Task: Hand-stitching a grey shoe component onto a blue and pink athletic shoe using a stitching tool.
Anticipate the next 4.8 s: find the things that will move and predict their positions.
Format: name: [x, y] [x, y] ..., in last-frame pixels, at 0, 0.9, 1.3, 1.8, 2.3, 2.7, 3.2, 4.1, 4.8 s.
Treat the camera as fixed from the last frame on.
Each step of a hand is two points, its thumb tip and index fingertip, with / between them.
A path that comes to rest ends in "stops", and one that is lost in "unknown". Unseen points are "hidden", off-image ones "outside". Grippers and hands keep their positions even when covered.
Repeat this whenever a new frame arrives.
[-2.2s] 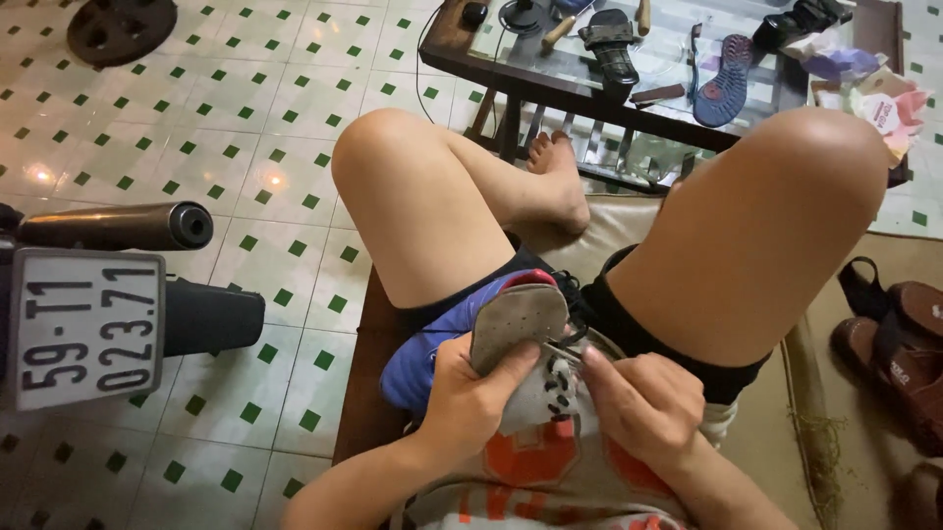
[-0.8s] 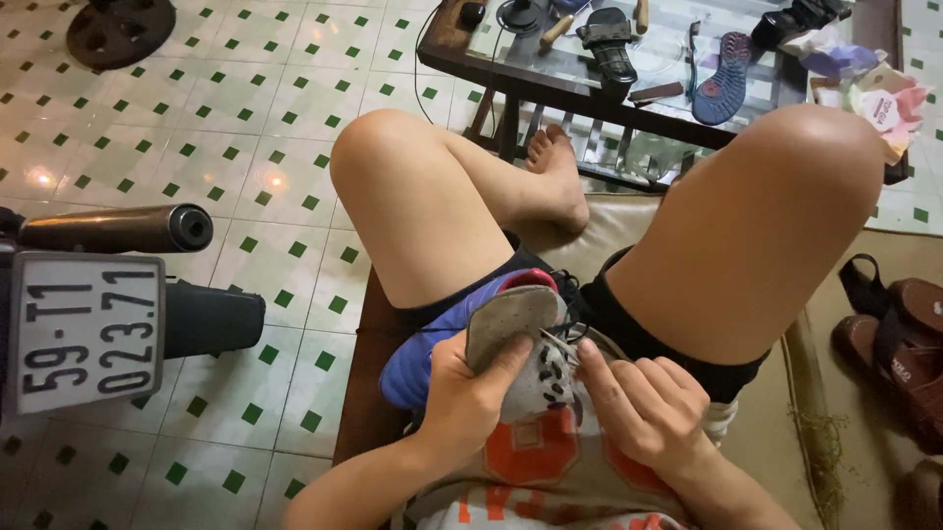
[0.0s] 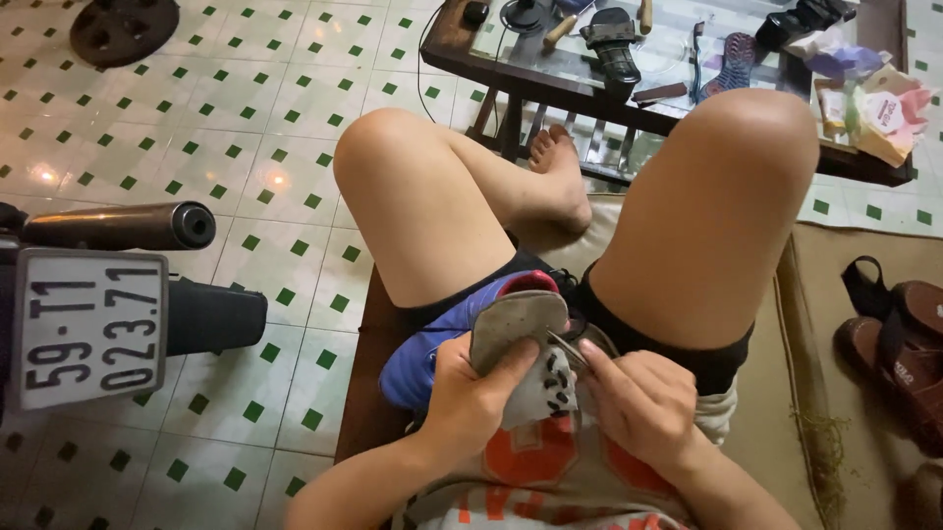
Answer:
small metal stitching tool: [569, 349] [577, 360] [573, 351] [567, 349] [567, 351] [578, 360] [578, 367] [566, 348] [563, 355]
left hand: [534, 343]/[543, 344] [535, 345]/[551, 326] [529, 334]/[533, 344] [527, 332]/[503, 369] [527, 331]/[498, 367] [528, 338]/[534, 349] [534, 344]/[522, 367] [529, 334]/[540, 336] [529, 335]/[535, 341]
right hand: [590, 373]/[584, 351] [602, 370]/[572, 377] [599, 364]/[598, 345] [595, 359]/[592, 356] [598, 371]/[594, 352] [604, 375]/[586, 363] [598, 379]/[580, 370] [604, 364]/[593, 345] [596, 361]/[590, 353]

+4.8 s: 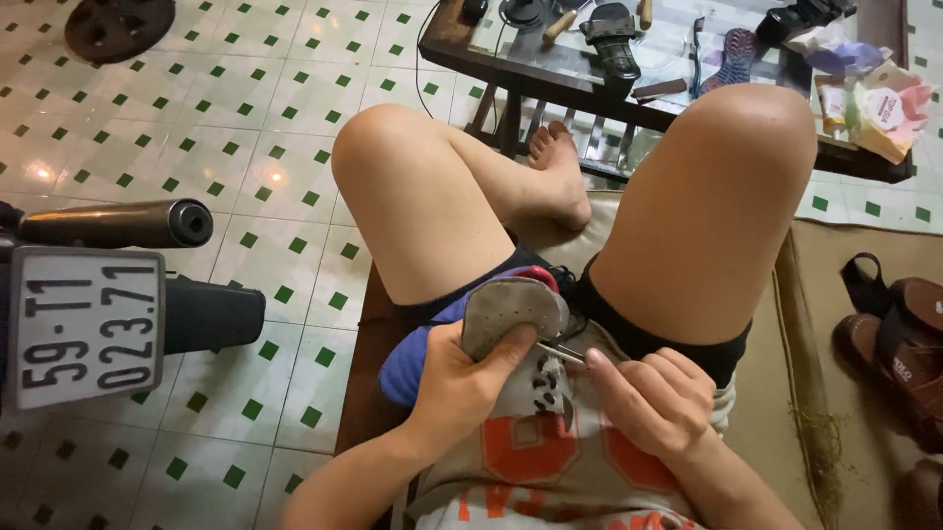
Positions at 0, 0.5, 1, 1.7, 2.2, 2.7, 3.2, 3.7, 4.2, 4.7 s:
left hand: [531, 333]/[536, 339] [532, 330]/[535, 342] [529, 330]/[539, 327] [525, 327]/[535, 337] [528, 329]/[537, 338] [532, 333]/[539, 345] [530, 336]/[538, 347] [533, 336]/[545, 339] [532, 336]/[543, 345] [539, 341]/[557, 341]
right hand: [598, 360]/[591, 351] [593, 370]/[584, 346] [603, 361]/[595, 352] [601, 365]/[594, 353] [599, 370]/[582, 356] [605, 368]/[580, 378] [595, 373]/[584, 359] [603, 367]/[596, 354] [595, 371]/[579, 362] [600, 374]/[603, 405]

